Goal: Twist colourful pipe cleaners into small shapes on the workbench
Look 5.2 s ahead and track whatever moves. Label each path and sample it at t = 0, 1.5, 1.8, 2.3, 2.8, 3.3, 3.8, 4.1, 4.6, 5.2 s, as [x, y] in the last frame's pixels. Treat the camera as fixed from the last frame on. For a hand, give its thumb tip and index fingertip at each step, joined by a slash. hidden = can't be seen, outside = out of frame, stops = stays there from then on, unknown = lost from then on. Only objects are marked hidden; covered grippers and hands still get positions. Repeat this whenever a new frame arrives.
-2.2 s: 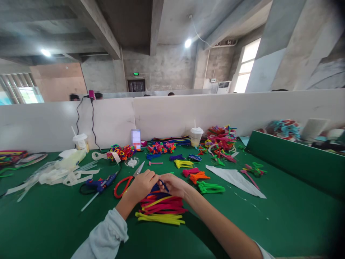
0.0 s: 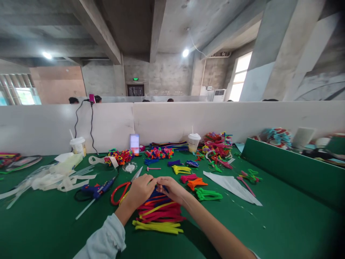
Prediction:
blue pipe cleaner: [163, 188] [155, 181] [155, 180] [158, 186] [158, 189] [160, 191] [161, 191] [161, 193] [157, 187] [154, 171]
left hand: [154, 183]/[155, 183] [152, 178]/[153, 179] [153, 179]/[153, 179] [154, 178]/[154, 176] [155, 178]/[154, 177] [155, 180]/[154, 180] [153, 184]/[155, 185] [155, 182]/[154, 178] [152, 177]/[150, 174] [145, 169]/[147, 169]
right hand: [157, 181]/[160, 186] [156, 181]/[156, 184] [156, 181]/[158, 184] [158, 177]/[160, 181] [158, 178]/[160, 181] [158, 177]/[160, 183] [157, 179]/[158, 183] [157, 180]/[159, 183] [157, 177]/[158, 182] [166, 173]/[165, 176]

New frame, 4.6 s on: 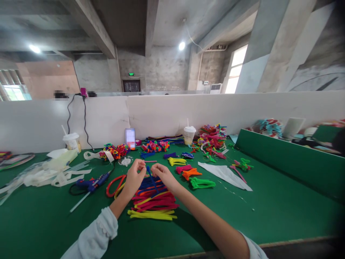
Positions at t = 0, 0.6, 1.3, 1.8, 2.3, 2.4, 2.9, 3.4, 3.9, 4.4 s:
blue pipe cleaner: [152, 178] [150, 162] [148, 155] hidden hidden hidden hidden hidden hidden hidden
green pipe cleaner: hidden [148, 174] [149, 174] [150, 175] [154, 169] [154, 168] [153, 172] [154, 169] [154, 171] [151, 174]
left hand: [146, 168]/[145, 165] [140, 161]/[142, 161] [136, 151]/[140, 151] [144, 177]/[145, 176] [148, 175]/[147, 177] [148, 174]/[147, 176] [150, 168]/[146, 170] [155, 169]/[150, 173] [155, 173]/[151, 176] [152, 173]/[152, 179]
right hand: [151, 167]/[153, 173] [160, 164]/[160, 167] [161, 174]/[159, 176] [157, 175]/[156, 177] [160, 167]/[159, 170] [159, 167]/[159, 170] [155, 173]/[155, 178] [154, 171]/[154, 176] [156, 173]/[158, 178] [155, 175]/[157, 179]

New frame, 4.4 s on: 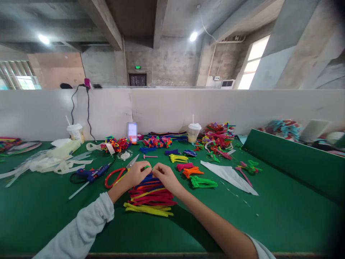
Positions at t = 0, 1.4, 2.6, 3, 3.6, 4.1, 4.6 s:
green pipe cleaner: [149, 169] [153, 171] [153, 176] [155, 178] stops
left hand: [150, 168]/[149, 174] [153, 168]/[151, 176] [152, 166]/[151, 166] [152, 168]/[151, 168] [151, 173]/[153, 174] [153, 170]/[153, 162] [153, 169]/[153, 162]

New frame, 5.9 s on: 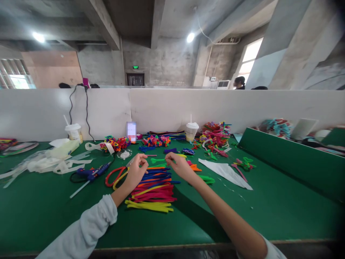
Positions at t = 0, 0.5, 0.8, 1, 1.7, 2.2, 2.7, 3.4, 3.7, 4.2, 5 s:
green pipe cleaner: [157, 160] [196, 177] [195, 175] [198, 175] [198, 175] [198, 175] [198, 175] hidden hidden hidden hidden
green pipe cleaner: [156, 168] [156, 168] [156, 168] [156, 168] [147, 170] [148, 170] [148, 168] [146, 160] [147, 160] [148, 164] [152, 169]
left hand: [147, 163]/[147, 158] [149, 169]/[153, 167] [149, 169]/[153, 170] [147, 166]/[151, 168] [143, 167]/[144, 171] [142, 168]/[143, 171] [144, 164]/[144, 166] [144, 159]/[141, 160] [145, 160]/[142, 161] [148, 163]/[147, 166] [147, 163]/[149, 166]
right hand: [167, 160]/[165, 161] [203, 176]/[202, 179] [204, 177]/[202, 177] [203, 175]/[201, 173] [152, 166]/[152, 169] [153, 164]/[153, 166] [152, 163]/[151, 166] stops

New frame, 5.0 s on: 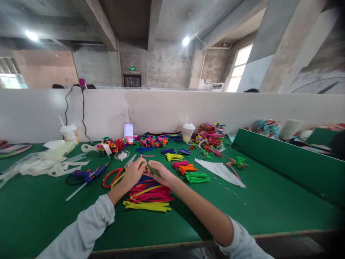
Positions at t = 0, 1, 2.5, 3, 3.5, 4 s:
green pipe cleaner: [151, 170] [153, 173] [144, 170] [144, 170] [146, 164] [146, 164]
left hand: [146, 164]/[147, 166] [145, 168]/[146, 169] [148, 166]/[141, 171] [148, 167]/[141, 170] [144, 163]/[145, 162] [144, 161]/[144, 160]

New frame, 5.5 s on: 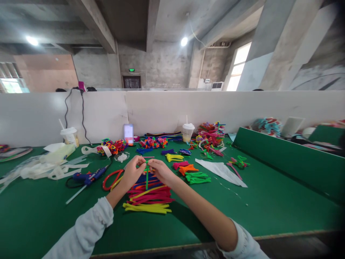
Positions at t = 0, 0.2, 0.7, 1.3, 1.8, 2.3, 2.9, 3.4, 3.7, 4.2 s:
green pipe cleaner: [147, 173] [145, 172] [149, 174] [151, 175] [148, 175] [149, 173] [145, 161] stops
left hand: [146, 164]/[145, 163] [144, 163]/[144, 162] [144, 164]/[145, 164] [145, 165]/[148, 166] [145, 165]/[147, 163] [145, 163]/[144, 161] [138, 156]/[140, 156] [140, 159]/[139, 164] [138, 159]/[137, 164] [136, 160]/[135, 165]

